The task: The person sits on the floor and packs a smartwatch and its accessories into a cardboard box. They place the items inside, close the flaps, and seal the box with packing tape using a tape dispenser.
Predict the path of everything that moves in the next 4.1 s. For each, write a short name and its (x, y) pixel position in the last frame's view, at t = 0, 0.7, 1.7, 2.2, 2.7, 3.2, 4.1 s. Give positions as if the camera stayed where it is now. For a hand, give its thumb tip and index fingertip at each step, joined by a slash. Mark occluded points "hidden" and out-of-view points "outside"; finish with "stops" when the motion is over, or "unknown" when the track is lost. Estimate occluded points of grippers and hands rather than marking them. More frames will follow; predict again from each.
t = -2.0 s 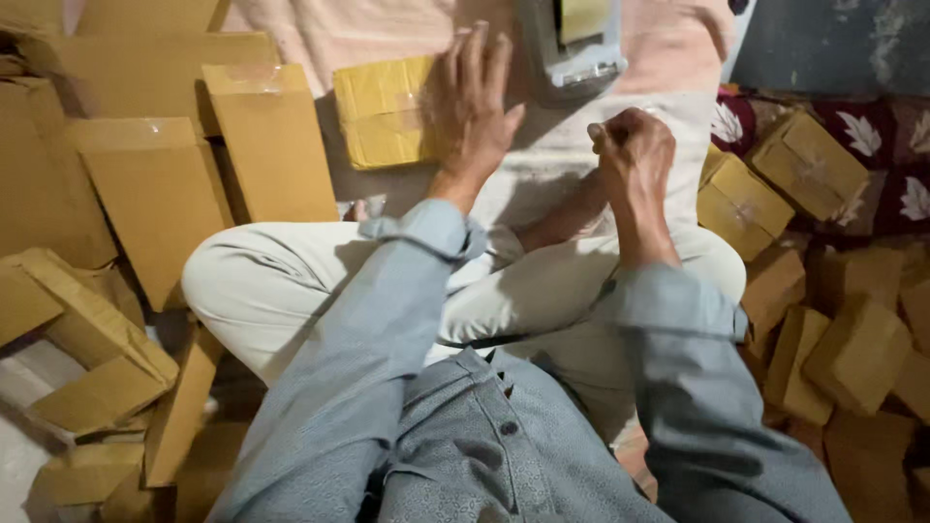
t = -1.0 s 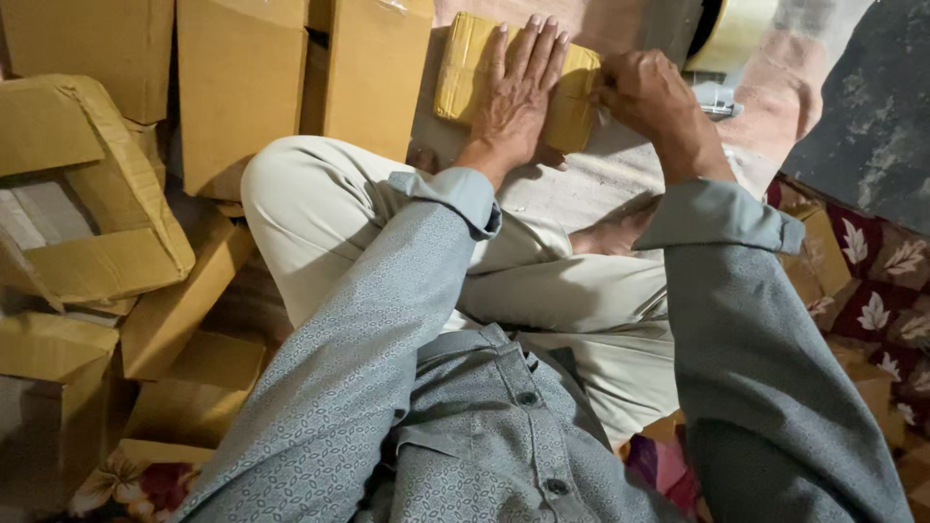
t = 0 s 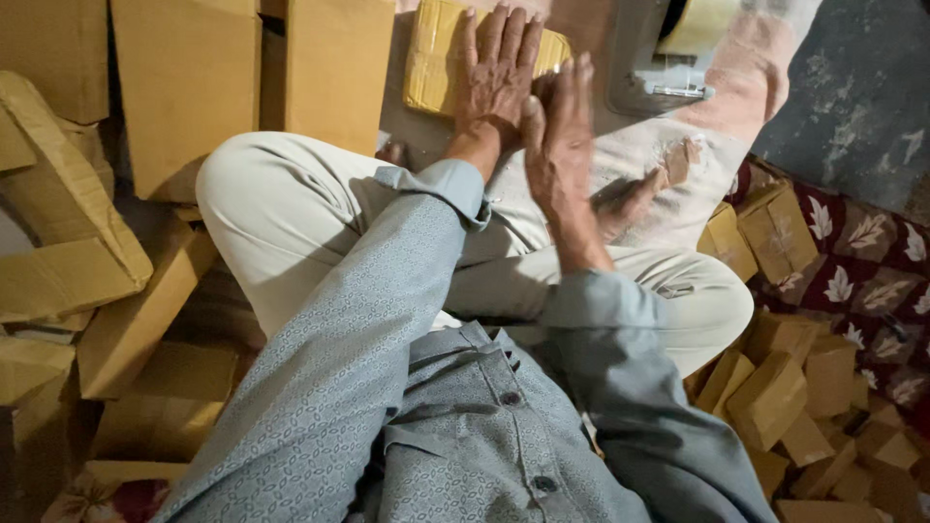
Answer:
small yellow-brown cardboard box: (487, 67) (488, 56) (490, 23) (502, 43) (503, 48) (495, 41) (520, 47)
left hand: (548, 73)/(538, 11) (502, 41)/outside (501, 7)/outside outside (497, 8)/(419, 9) (511, 19)/outside outside
right hand: (543, 103)/(577, 70) (516, 33)/outside (513, 24)/outside (530, 33)/(590, 37) (513, 25)/(600, 16) (539, 19)/(586, 0) (646, 42)/(619, 31)

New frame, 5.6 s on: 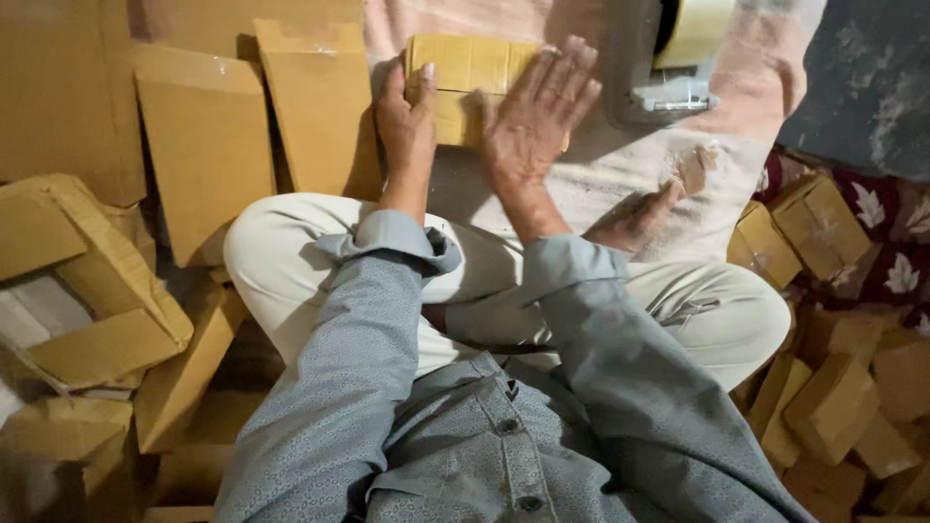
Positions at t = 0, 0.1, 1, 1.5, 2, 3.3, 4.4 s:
small yellow-brown cardboard box: (487, 93) (491, 90) (483, 94) (487, 101) (472, 107) (463, 108) (487, 105)
left hand: (428, 65)/(412, 49) (418, 69)/(420, 58) (418, 71)/(404, 35) (552, 145)/(552, 92) (611, 155)/(595, 129) (602, 148)/(585, 112) (512, 126)/(528, 60)
right hand: (470, 93)/(544, 51) (437, 95)/(490, 37) (500, 147)/(556, 87) (599, 164)/(605, 158) (672, 98)/(678, 107) (646, 155)/(655, 158) (579, 95)/(585, 36)

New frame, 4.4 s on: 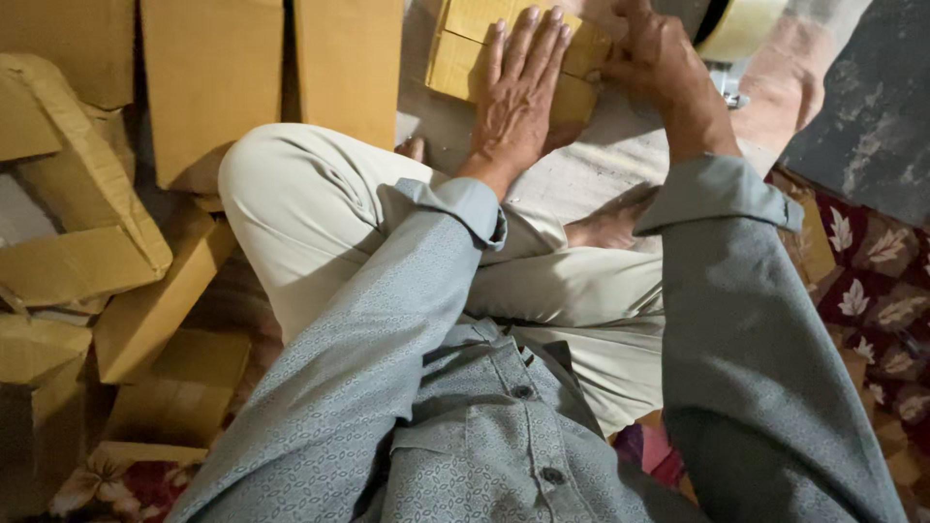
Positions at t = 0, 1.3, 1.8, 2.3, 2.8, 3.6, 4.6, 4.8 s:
left hand: (534, 82)/(567, 11) (564, 63)/(550, 7) (542, 76)/(579, 14) (552, 73)/(548, 83) (553, 92)/(552, 80) (564, 78)/(572, 36) (503, 72)/outside (498, 71)/(407, 45)
right hand: (602, 64)/(618, 3) (584, 68)/(620, 33) (591, 56)/(619, 31) (582, 58)/(624, 30) (598, 52)/(625, 40) (534, 100)/(576, 58) (521, 8)/outside (551, 3)/(575, 6)

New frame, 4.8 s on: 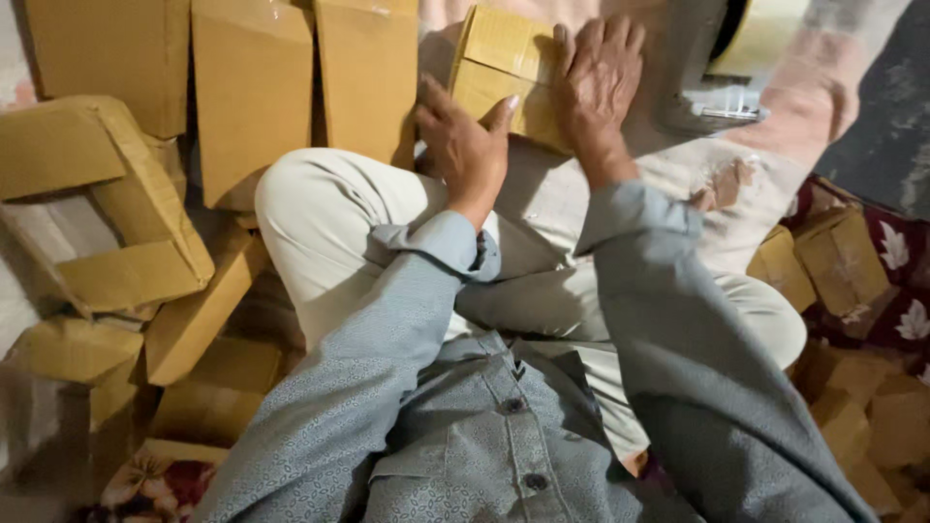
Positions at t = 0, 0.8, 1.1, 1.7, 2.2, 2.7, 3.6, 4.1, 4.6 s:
small yellow-brown cardboard box: (526, 83) (536, 102) (509, 102) (507, 115) (506, 105) (515, 105) (517, 95) (510, 99) (515, 91)
left hand: (511, 104)/(425, 83) (540, 146)/(579, 58) (551, 165)/(597, 78) (648, 124)/(607, 55) (670, 155)/(603, 59) (604, 160)/(542, 61) (575, 125)/(549, 59) (543, 89)/(550, 42) (532, 93)/(529, 44)
right hand: (560, 39)/(584, 40) (545, 141)/(601, 95) (554, 181)/(576, 153) (708, 119)/(712, 141) (692, 151)/(688, 167) (625, 179)/(635, 172) (595, 104)/(639, 26) (623, 101)/(646, 73) (547, 113)/(594, 68)

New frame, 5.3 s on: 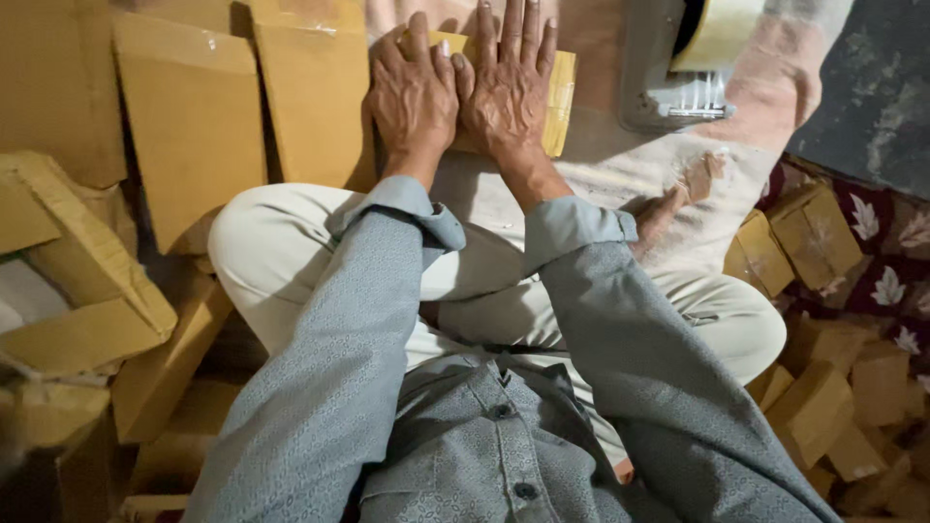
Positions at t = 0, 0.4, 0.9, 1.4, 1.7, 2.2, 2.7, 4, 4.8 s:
small yellow-brown cardboard box: (491, 92) (492, 97) (546, 80) (504, 104) (495, 105) (487, 87) (473, 83) (505, 140) (511, 109)
left hand: (441, 49)/(415, 14) (434, 41)/(401, 22) (336, 41)/(397, 17) (418, 65)/(423, 65) (449, 59)/(409, 16) (436, 43)/(404, 24) (454, 43)/outside (464, 78)/(412, 72) (496, 76)/(429, 26)
right hand: (464, 58)/(495, 6) (518, 117)/(568, 82) (648, 120)/(642, 82) (590, 127)/(613, 90) (469, 105)/(485, 54) (524, 90)/(570, 47) (496, 66)/(545, 19) (472, 123)/(519, 76) (551, 91)/(596, 79)

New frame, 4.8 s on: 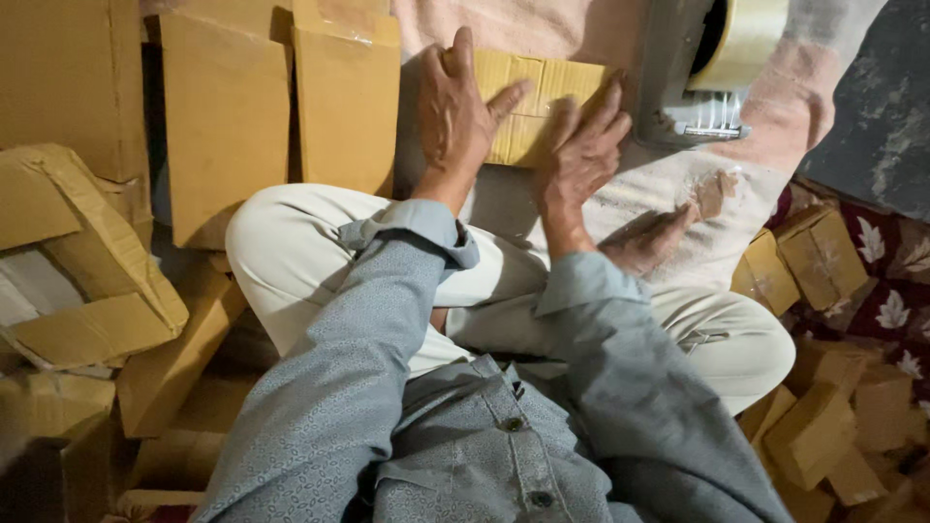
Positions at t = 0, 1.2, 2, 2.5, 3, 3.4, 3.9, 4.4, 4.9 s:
small yellow-brown cardboard box: (535, 110) (532, 77) (536, 80) (766, 222) hidden hidden hidden hidden hidden
flat black-and-white smartwatch package: hidden outside outside outside outside outside outside outside (525, 218)
left hand: (523, 77)/(461, 25) (527, 62)/(488, 1) (469, 34)/(456, 43) (470, 167)/(479, 149) (491, 192)/(493, 172) (462, 252)/(458, 241) (478, 235)/(475, 234) (489, 202)/(469, 195) (502, 165)/(488, 153)
right hand: (575, 95)/(620, 85) (545, 54)/(632, 25) (621, 72)/(611, 69) (835, 297)/(797, 259) (923, 388)/(925, 364) (815, 298)/(825, 276) (549, 40)/(574, 2) outside (553, 219)/(543, 193)

